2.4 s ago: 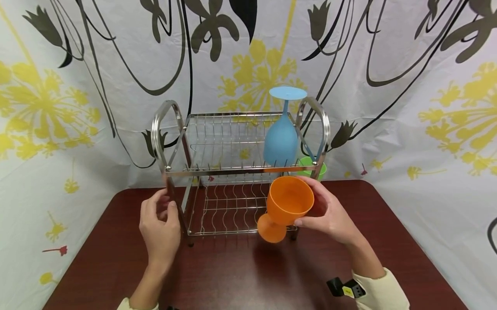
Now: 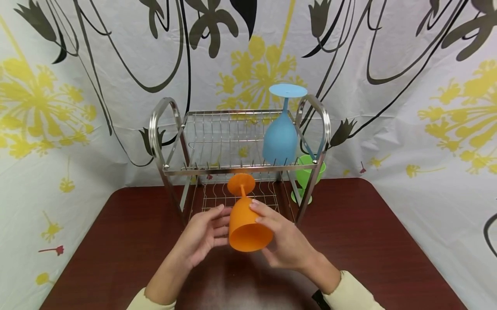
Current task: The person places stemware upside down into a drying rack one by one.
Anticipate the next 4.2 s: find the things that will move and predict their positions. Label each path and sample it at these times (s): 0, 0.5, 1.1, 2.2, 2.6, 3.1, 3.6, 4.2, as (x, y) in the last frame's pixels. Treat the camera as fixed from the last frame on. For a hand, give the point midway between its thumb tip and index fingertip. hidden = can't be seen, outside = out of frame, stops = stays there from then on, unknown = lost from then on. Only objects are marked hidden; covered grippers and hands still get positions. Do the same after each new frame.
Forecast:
orange plastic wine glass: (248, 218) (244, 220) (242, 218) (246, 215) (247, 215) (248, 214) (248, 214) (252, 199)
left hand: (234, 208) (238, 212) (239, 214) (249, 221) (252, 222) (245, 222) (219, 213) (196, 203)
right hand: (259, 232) (257, 235) (253, 238) (254, 221) (254, 219) (255, 219) (255, 217) (258, 203)

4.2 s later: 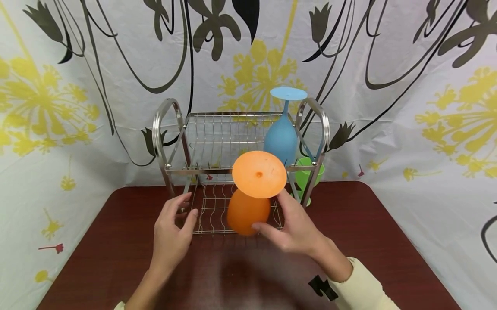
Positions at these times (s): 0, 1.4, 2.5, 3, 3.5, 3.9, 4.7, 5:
orange plastic wine glass: (252, 198) (259, 135) (249, 121) (247, 126) (246, 129) stops
left hand: (197, 202) (174, 193) stops
right hand: (258, 202) (266, 143) (253, 124) (250, 126) (248, 130) stops

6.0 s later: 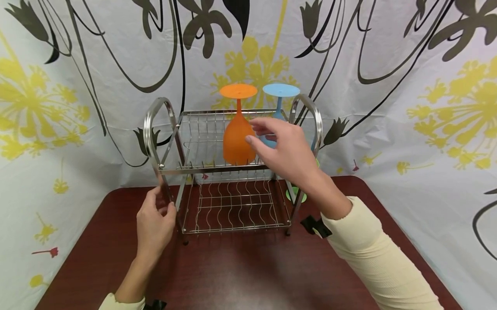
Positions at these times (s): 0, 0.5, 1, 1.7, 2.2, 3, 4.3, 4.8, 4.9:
green plastic wine glass: (297, 193) (297, 193) (297, 193) (297, 193) (297, 193) (297, 193) (301, 174) stops
right hand: (252, 131) (257, 157) (257, 185) (271, 204) (286, 212) (311, 200) (313, 165) stops

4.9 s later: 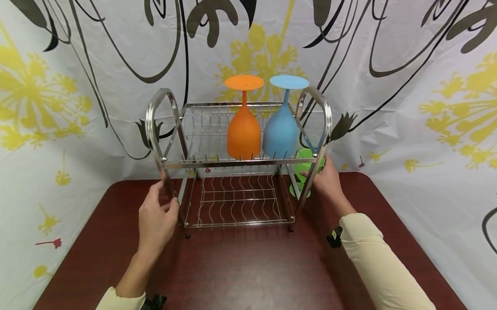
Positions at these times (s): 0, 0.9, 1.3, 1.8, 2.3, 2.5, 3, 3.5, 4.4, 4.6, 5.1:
green plastic wine glass: (306, 171) (313, 172) (321, 176) (325, 181) (330, 192) (328, 195) (324, 202) (313, 209) (270, 212) (265, 211) (254, 210)
right hand: (319, 162) (326, 162) (333, 165) (337, 173) (346, 184) (345, 188) (341, 194) (328, 199) (281, 201) (276, 200) (267, 199)

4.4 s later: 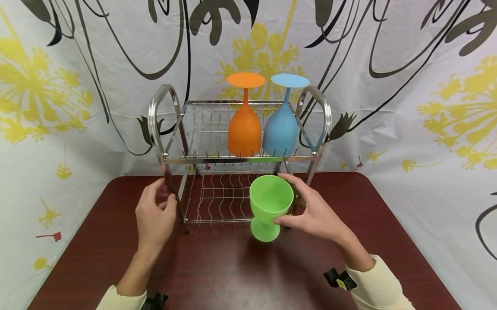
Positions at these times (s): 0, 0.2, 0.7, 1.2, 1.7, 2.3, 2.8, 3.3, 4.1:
green plastic wine glass: (269, 205) (265, 204) (256, 203) (248, 198) (246, 201) (241, 212) (240, 212) (237, 211) (239, 201)
left hand: (173, 188) (173, 188) (168, 188) (202, 191) (226, 194) (235, 200) (234, 200) (236, 208) (243, 205)
right hand: (280, 198) (275, 196) (266, 196) (258, 195) (257, 200) (254, 217) (254, 223) (251, 213) (253, 207)

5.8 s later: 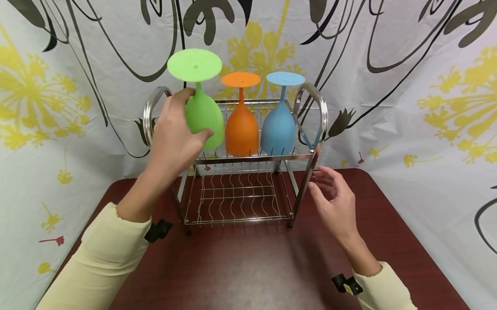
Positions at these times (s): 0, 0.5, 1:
green plastic wine glass: (202, 109) (204, 116) (207, 123)
left hand: (207, 111) (210, 116) (213, 122)
right hand: (319, 175) (307, 177) (308, 178)

